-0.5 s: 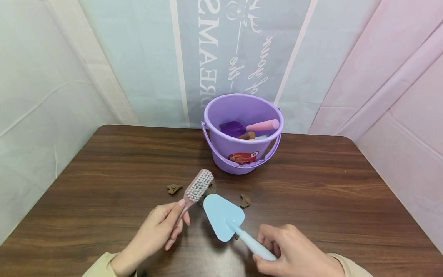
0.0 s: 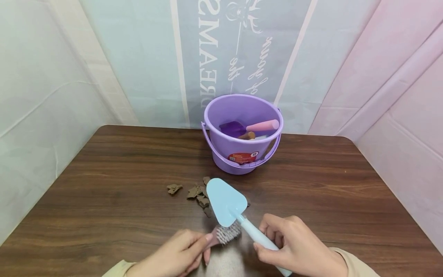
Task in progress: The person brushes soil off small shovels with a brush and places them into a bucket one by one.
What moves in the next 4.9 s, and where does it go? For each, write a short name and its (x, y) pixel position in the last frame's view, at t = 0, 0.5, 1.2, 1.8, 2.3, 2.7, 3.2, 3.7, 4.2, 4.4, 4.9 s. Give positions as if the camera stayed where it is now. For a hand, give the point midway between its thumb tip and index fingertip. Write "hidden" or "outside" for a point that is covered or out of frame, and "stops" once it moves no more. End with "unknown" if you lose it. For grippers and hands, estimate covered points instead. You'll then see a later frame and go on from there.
light blue small shovel: (240, 219) (239, 222) (238, 229) (243, 222) (247, 194) (251, 165) (251, 139) (246, 130) (241, 127) (238, 126) (236, 131)
pink brush with white bristles: (215, 239) (210, 234) (193, 205) (189, 197) (194, 211) (195, 220) (197, 225) (197, 226) (198, 226) (199, 228) (201, 231)
left hand: (212, 252) (210, 249) (191, 221) (186, 216) (190, 230) (192, 239) (191, 244) (192, 244) (192, 246) (193, 248) (194, 251)
right hand: (264, 249) (264, 252) (261, 258) (267, 253) (271, 224) (272, 195) (270, 162) (266, 148) (260, 137) (257, 135) (253, 136)

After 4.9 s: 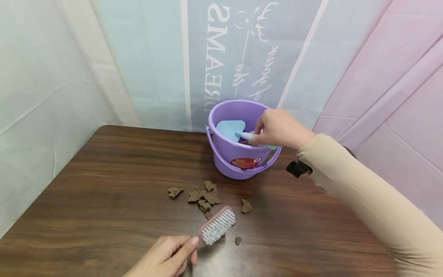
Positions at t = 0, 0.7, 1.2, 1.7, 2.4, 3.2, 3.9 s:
pink brush with white bristles: (205, 235) (205, 236) (204, 237) (204, 236) (195, 222) (172, 221) (173, 232)
left hand: (198, 255) (197, 257) (197, 257) (198, 256) (190, 243) (169, 239) (170, 249)
right hand: (258, 141) (253, 139) (256, 130) (257, 131) (278, 153) (283, 203) (281, 210)

